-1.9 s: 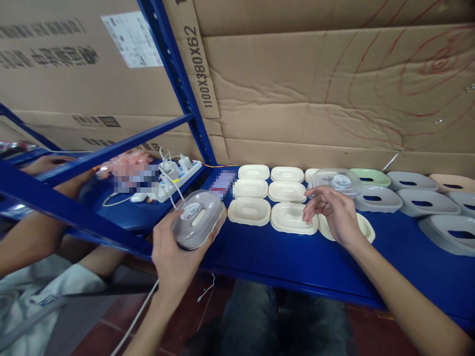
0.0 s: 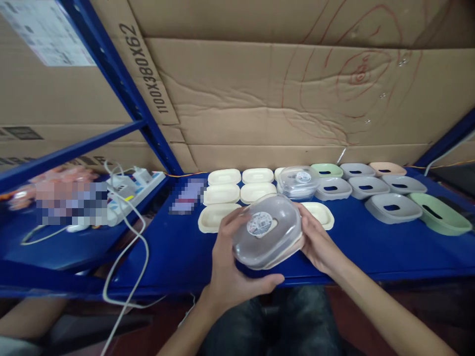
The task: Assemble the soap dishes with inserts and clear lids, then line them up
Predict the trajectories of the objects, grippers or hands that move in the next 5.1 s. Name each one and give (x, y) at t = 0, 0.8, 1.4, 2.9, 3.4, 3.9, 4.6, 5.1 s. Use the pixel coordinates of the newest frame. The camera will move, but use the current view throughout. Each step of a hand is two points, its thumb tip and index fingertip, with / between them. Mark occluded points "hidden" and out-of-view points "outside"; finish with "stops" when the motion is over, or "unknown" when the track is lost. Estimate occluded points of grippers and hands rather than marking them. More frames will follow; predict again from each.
gray soap dish with clear lid: (266, 231) (311, 253) (321, 246) (374, 239) (372, 240) (376, 240) stops
pink soap dish with clear lid: (295, 246) (327, 220) (342, 208) (348, 208) stops
gray slotted soap dish: (393, 208) (393, 208) (393, 208) (393, 208) (393, 208) (393, 208) (392, 207) (399, 194)
cream oval insert: (318, 215) (318, 215) (318, 215) (318, 215) (318, 215) (318, 215) (302, 213) (304, 215)
left hand: (280, 265)/(250, 217) (304, 282)/(306, 243) (315, 270)/(317, 235) (376, 267)/(363, 223) (375, 270)/(362, 224) (316, 242)/(317, 216) (294, 230)/(292, 220) (297, 232)/(292, 219)

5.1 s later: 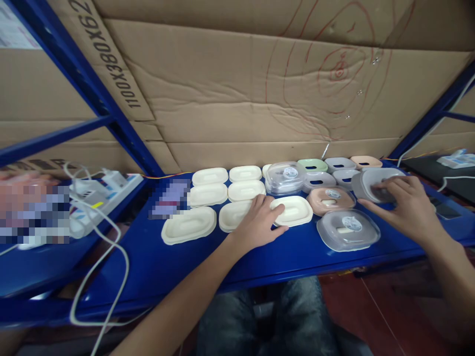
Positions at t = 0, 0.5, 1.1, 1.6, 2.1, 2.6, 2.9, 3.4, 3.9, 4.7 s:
gray slotted soap dish: (377, 185) (302, 199) (287, 185) (273, 184) (277, 191) (255, 181) (247, 179) (242, 176) (246, 178) (250, 172)
cream oval insert: (292, 211) (273, 206) (261, 188) (270, 185) (274, 192) (254, 181) (246, 179) (240, 176) (244, 178) (249, 172)
left hand: (286, 227)/(281, 215) (292, 227)/(282, 206) (287, 209)/(265, 166) (264, 188)/(262, 176) (270, 188)/(267, 181) (247, 175)/(247, 170) (223, 171)/(238, 168) (216, 172)/(231, 166) (222, 172)/(235, 167) (234, 171)/(239, 162)
right hand: (361, 200)/(371, 190) (288, 226)/(298, 207) (277, 202)/(281, 191) (283, 199)/(282, 179) (288, 183)/(290, 178) (291, 180)/(293, 169) (284, 189)/(281, 161) (284, 182)/(283, 160) (276, 184)/(280, 165) (278, 179)/(281, 160)

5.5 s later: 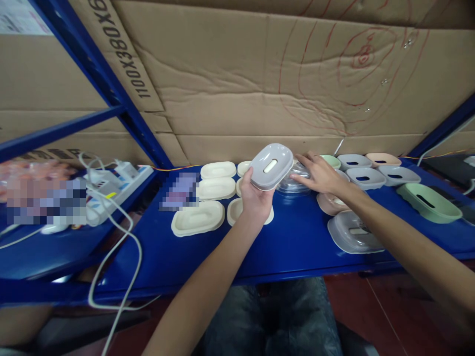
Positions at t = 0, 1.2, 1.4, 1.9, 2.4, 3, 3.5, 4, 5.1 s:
gray slotted soap dish: (270, 166) (271, 167) (270, 167) (271, 169) (272, 170) (285, 180) (289, 186) (290, 189) (394, 200)
cream oval insert: (270, 166) (271, 167) (270, 167) (271, 169) (272, 170) (285, 180) hidden hidden hidden
clear lid with sticker: (298, 170) (298, 170) (298, 169) (305, 163) (306, 163) (304, 167) (293, 182) (292, 185) (395, 197)
clear lid with sticker: hidden (294, 182) (295, 185) (299, 189) (297, 217) stops
left hand: (253, 166)/(258, 156) (253, 167)/(258, 157) (253, 167)/(258, 157) (252, 167)/(260, 157) (252, 167)/(260, 158) (264, 162)/(278, 164) (271, 167)/(284, 169) (289, 177)/(291, 174) (294, 175)/(297, 182)
right hand: (289, 176)/(292, 156) (285, 170)/(286, 156) (287, 171)/(288, 155) (295, 169)/(298, 150) (295, 171)/(300, 151) (297, 189)/(297, 148) (284, 207)/(280, 166) (284, 210)/(280, 169) (389, 213)/(383, 185)

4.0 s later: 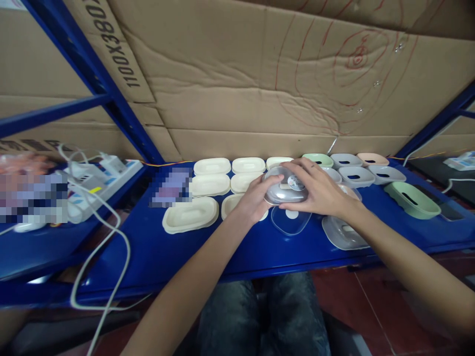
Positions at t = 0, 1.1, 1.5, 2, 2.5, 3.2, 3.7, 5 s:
gray slotted soap dish: (285, 186) (383, 198) (381, 198) (379, 198) (380, 198) (380, 198) (379, 198) (373, 196)
clear lid with sticker: (287, 182) (384, 195) (382, 195) (379, 195) (380, 195) (381, 195) (380, 195) (373, 194)
left hand: (284, 174)/(287, 171) (289, 171)/(292, 179) (291, 175)/(292, 180) (293, 176)/(293, 181) stops
right hand: (279, 206)/(276, 166) (377, 210)/(373, 184) unknown

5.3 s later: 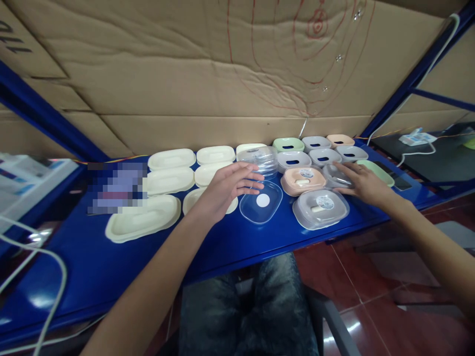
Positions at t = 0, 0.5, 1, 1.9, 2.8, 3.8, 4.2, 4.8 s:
cream oval insert: (194, 202) (194, 202) (194, 202) (194, 202) (194, 202) (211, 198) (217, 185) (224, 150)
green slotted soap dish: (379, 173) (379, 173) (379, 173) (368, 175) (246, 173) (177, 149) (210, 162) (217, 174)
left hand: (256, 165)/(258, 169) (269, 182)/(268, 176) (308, 224)/(329, 208) (318, 229)/(329, 206) (226, 142)/(241, 158) (166, 140)/(173, 134) (193, 147)/(210, 149) (211, 159)/(213, 149)
right hand: (334, 187)/(334, 163) (337, 186)/(337, 164) (349, 191)/(356, 169) (362, 184)/(365, 179) (273, 204)/(255, 173) (232, 212)/(224, 209) (240, 184)/(231, 185) (237, 174)/(247, 148)

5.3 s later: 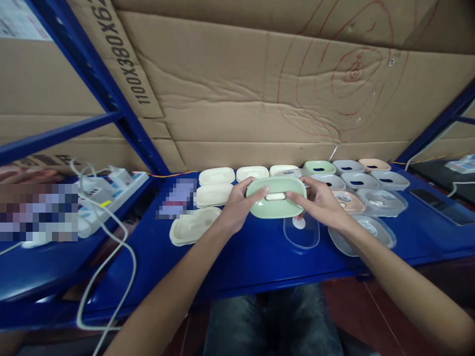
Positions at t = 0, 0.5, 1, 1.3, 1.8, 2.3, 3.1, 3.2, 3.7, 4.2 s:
cream oval insert: (275, 196) (266, 187) (274, 189) hidden hidden hidden hidden hidden hidden hidden
green slotted soap dish: (276, 198) (266, 186) (275, 189) (282, 198) (282, 201) (283, 201) (284, 201) (285, 201) (285, 204) (288, 199)
clear lid with sticker: (301, 228) (301, 225) (310, 205) (296, 196) (284, 201) (284, 198) (285, 199) (285, 198) (285, 201) (287, 198)
left hand: (275, 189)/(265, 191) (262, 180)/(262, 175) (263, 177)/(273, 178) (275, 187)/(283, 185) (279, 192)/(282, 188) (263, 181)/(281, 185) (265, 184)/(282, 187) (265, 184)/(281, 187) (284, 197)/(282, 189) (285, 198)/(278, 189)
right hand: (283, 197)/(288, 191) (290, 242)/(295, 219) (341, 197)/(328, 192) (322, 183)/(311, 189) (290, 215)/(285, 184) (282, 222)/(284, 179) (283, 224)/(282, 179) (284, 224)/(282, 179) (283, 230)/(279, 183) (296, 195)/(295, 184)

